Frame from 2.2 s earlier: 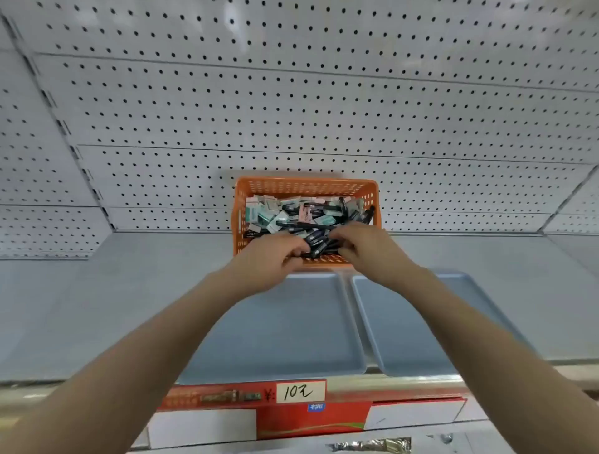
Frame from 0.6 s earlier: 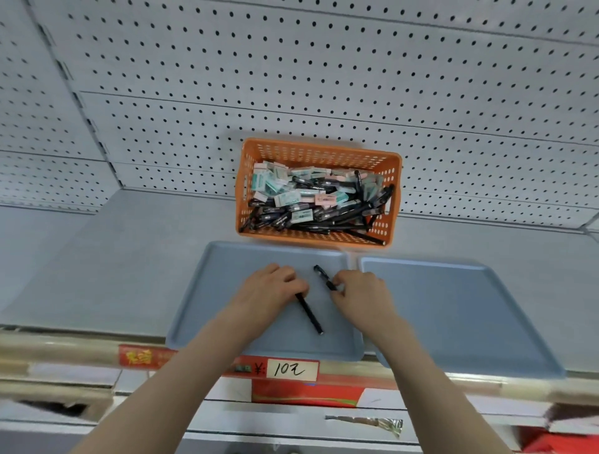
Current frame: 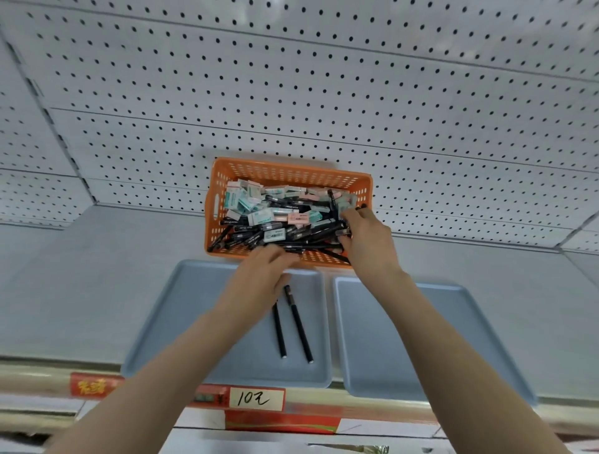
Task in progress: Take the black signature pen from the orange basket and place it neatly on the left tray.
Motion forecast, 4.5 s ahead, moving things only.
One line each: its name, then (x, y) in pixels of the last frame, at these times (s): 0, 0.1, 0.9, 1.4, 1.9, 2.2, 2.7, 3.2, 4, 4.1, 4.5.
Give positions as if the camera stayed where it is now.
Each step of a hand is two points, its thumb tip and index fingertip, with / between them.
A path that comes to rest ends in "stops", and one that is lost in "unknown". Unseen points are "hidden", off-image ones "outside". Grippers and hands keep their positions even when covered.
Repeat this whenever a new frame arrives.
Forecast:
black signature pen: hidden hidden (239, 226) (237, 314) (239, 308) stops
bunch of black pens: hidden (325, 229) (307, 221) (284, 322) stops
bunch of black pens: hidden hidden hidden hidden hidden hidden (282, 178) (262, 182) (215, 249) (216, 245) (212, 242)
black signature pen: hidden hidden hidden hidden hidden hidden hidden (305, 188) (276, 205) (263, 206) hidden
left hand: (284, 277)/(294, 260) (295, 251)/(302, 229) (245, 194)/(256, 186) (254, 294)/(259, 269) (259, 245)/(268, 226) (298, 209)/(299, 186) (280, 176)/(285, 170) (282, 165)/(294, 162) (240, 209)/(247, 212) (231, 203)/(240, 204) (230, 206)/(240, 207)
right hand: (347, 234)/(344, 215) (339, 233)/(339, 219) (323, 191)/(335, 170) (275, 294)/(286, 280) (325, 233)/(348, 204) (326, 208)/(328, 208) (319, 199)/(323, 197) (309, 175)/(308, 176) (299, 190)/(301, 181) (284, 196)/(289, 191) (254, 243)/(251, 240)

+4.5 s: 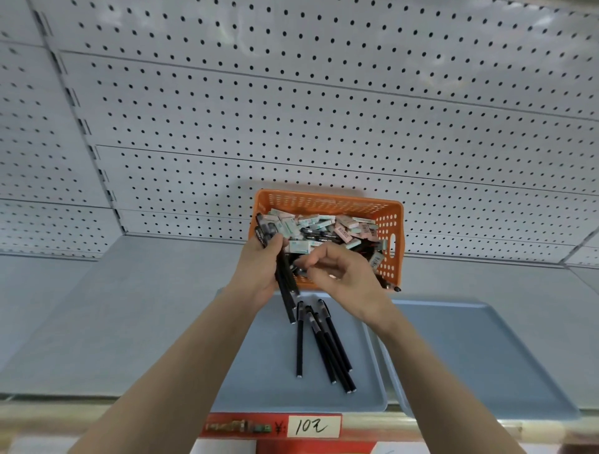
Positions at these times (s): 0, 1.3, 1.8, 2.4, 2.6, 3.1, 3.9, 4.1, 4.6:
bunch of black pens: (333, 344) (313, 353) (314, 343) stops
bunch of black pens: (281, 271) (248, 311) (244, 347) stops
pair of black pens: hidden hidden hidden hidden (301, 253) (302, 235) (278, 327) (287, 333) (301, 326)
bunch of black pens: hidden hidden hidden (337, 247) (325, 244) (341, 223) (350, 332) (350, 345) (349, 322)
left hand: (279, 235)/(287, 236) (260, 321)/(259, 304) (296, 266)/(291, 250) (299, 252)/(302, 247) (291, 254)/(296, 244) (286, 226)/(290, 216) (277, 280)/(278, 286) (281, 285)/(277, 296) (310, 285)/(312, 273)
right hand: (309, 270)/(307, 268) (303, 311)/(306, 308) (369, 267)/(365, 269) (356, 247)/(358, 238) (341, 252)/(330, 226) (337, 228)/(341, 227) (330, 319)/(351, 328) (325, 331)/(344, 331) (345, 314)/(344, 310)

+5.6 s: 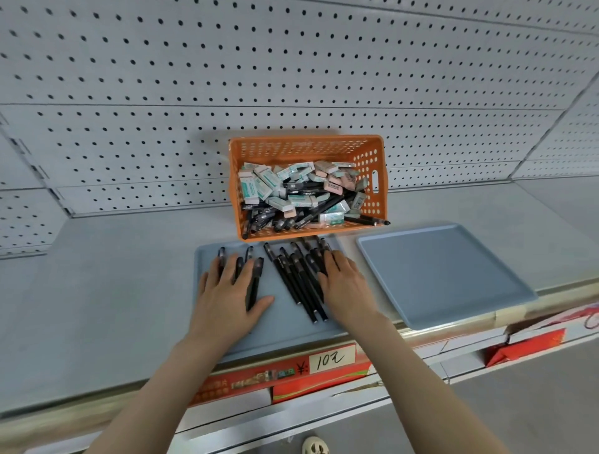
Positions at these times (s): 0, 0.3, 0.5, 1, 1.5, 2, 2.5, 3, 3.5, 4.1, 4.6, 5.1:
bunch of black pens: (241, 276) (265, 274) (272, 274) (266, 294) stops
bunch of black pens: (318, 267) (330, 265) (340, 276) (350, 270) stops
bunch of black pens: hidden hidden hidden hidden hidden (341, 133) (312, 109) (352, 132) (328, 125) (351, 155) (334, 201) (265, 273)
black signature pen: hidden hidden hidden hidden hidden hidden hidden hidden (317, 204) (332, 197) hidden hidden
left hand: (270, 294)/(252, 258) (296, 291)/(278, 262) (287, 274)/(277, 266) (280, 196)/(292, 180) (287, 180)/(287, 176) (288, 156)/(290, 149) (246, 141)/(261, 151) (311, 158)/(313, 155) (261, 151)/(271, 153) (298, 163)/(305, 168) (278, 211)/(274, 209) (244, 282)/(225, 265)
right hand: (320, 270)/(327, 250) (325, 271)/(339, 250) (346, 250)/(345, 264) (328, 204)/(319, 201) (319, 196)/(308, 174) (315, 175)/(313, 177) (333, 190)/(317, 184) (316, 179)/(310, 173) (332, 199)/(325, 196) (320, 188)/(316, 187) (308, 195)/(295, 178) (272, 283)/(252, 269)

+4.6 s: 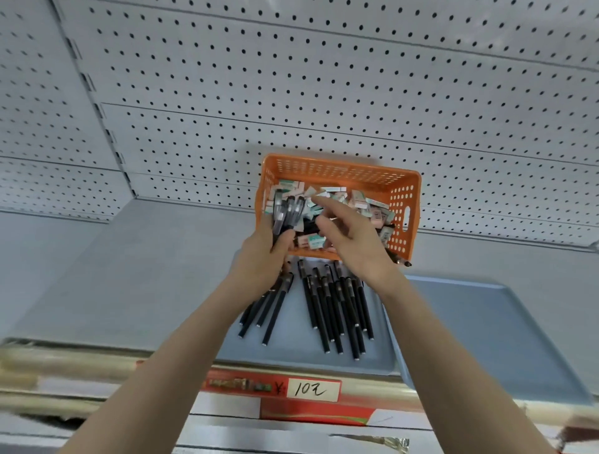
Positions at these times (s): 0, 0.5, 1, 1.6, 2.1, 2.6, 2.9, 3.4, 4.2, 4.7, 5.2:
bunch of black pens: (267, 309) (268, 308) (299, 318) (302, 305) stops
bunch of black pens: (285, 225) (247, 273) (264, 282) (272, 305) stops
green and white eraser: hidden hidden hidden (322, 241) (322, 241) (317, 242) (323, 231) (447, 240) (401, 282) (395, 281) (395, 281)
green and white eraser: hidden hidden hidden hidden hidden hidden hidden hidden (377, 280) (392, 297) (400, 294)
green and white eraser: hidden hidden hidden hidden hidden hidden hidden hidden (372, 298) (374, 295) (409, 303)
small green and white eraser: hidden hidden hidden hidden hidden hidden hidden hidden hidden (438, 297) (457, 298)
left hand: (288, 227)/(287, 224) (250, 288)/(238, 267) (271, 295)/(255, 263) (296, 219)/(297, 203) (287, 209)/(303, 189) (301, 215)/(298, 200) (297, 232)/(299, 214) (343, 201)/(337, 198) (371, 274)/(372, 274) (372, 298)/(383, 285) (398, 306)/(401, 284)
right hand: (321, 218)/(313, 200) (274, 296)/(260, 277) (302, 290)/(290, 281) (336, 228)/(334, 215) (344, 219)/(337, 210) (324, 245)/(321, 231) (330, 232)/(330, 228) (458, 251)/(455, 243) (412, 277)/(408, 280) (403, 304)/(403, 292) (423, 302)/(422, 299)

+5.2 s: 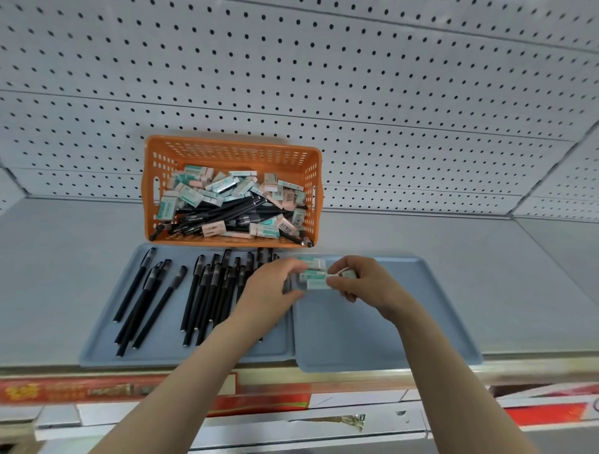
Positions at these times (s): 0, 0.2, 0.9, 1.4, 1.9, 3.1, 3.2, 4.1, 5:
small green and white eraser: (347, 274) (345, 281) (366, 269) hidden hidden (366, 263) stops
green and white eraser: hidden hidden hidden hidden hidden (266, 176) (268, 172) (319, 300) (316, 302)
handful of green and white erasers: hidden hidden hidden hidden hidden (251, 173) (250, 171) (273, 235) (292, 266)
left hand: (303, 289)/(308, 265) (302, 290)/(304, 272) (328, 287)/(318, 263) (303, 280)/(303, 267) (229, 194)/(232, 170) (240, 184)/(247, 162) (232, 184)/(245, 158) (281, 245)/(279, 220) (300, 274)/(303, 247)
right hand: (329, 282)/(330, 279) (324, 290)/(327, 284) (368, 275)/(364, 265) (352, 239)/(348, 213) (286, 204)/(268, 170) (267, 180)/(267, 175) (271, 178)/(271, 174) (324, 303)/(330, 294) (373, 284)/(369, 270)

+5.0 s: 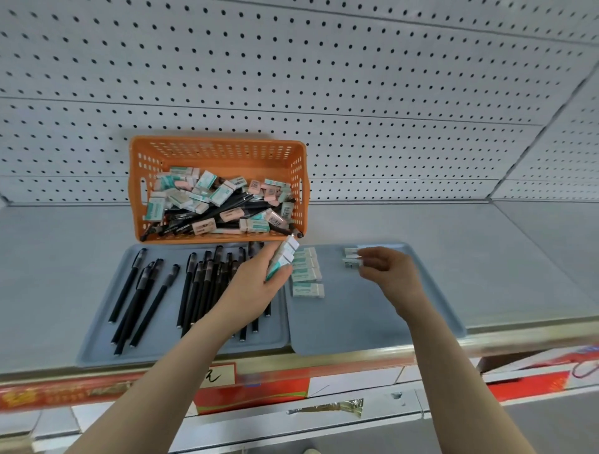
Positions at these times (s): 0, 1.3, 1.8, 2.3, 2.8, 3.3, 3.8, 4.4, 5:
handful of green and white erasers: (283, 256) (301, 263) (301, 269) (270, 273) (282, 293) (269, 289) (283, 287) (259, 272) (274, 269)
green and white eraser: hidden hidden hidden hidden (295, 287) (310, 314) stops
green and white eraser: hidden hidden hidden hidden hidden hidden (298, 279) (312, 272) hidden
left hand: (290, 264)/(292, 238) (309, 270)/(307, 249) (306, 272)/(310, 257) (281, 269)/(285, 269) (293, 284)/(299, 278) (270, 293)/(289, 266) (295, 281)/(298, 252) (254, 284)/(283, 259) (281, 276)/(279, 252)
right hand: (362, 271)/(357, 257) (354, 269)/(347, 262) (328, 255)/(319, 245) (331, 300)/(327, 296) (308, 274)/(303, 271) (321, 322)/(319, 304) (299, 268)/(294, 263) (319, 279)/(316, 265) (310, 253)/(305, 252)

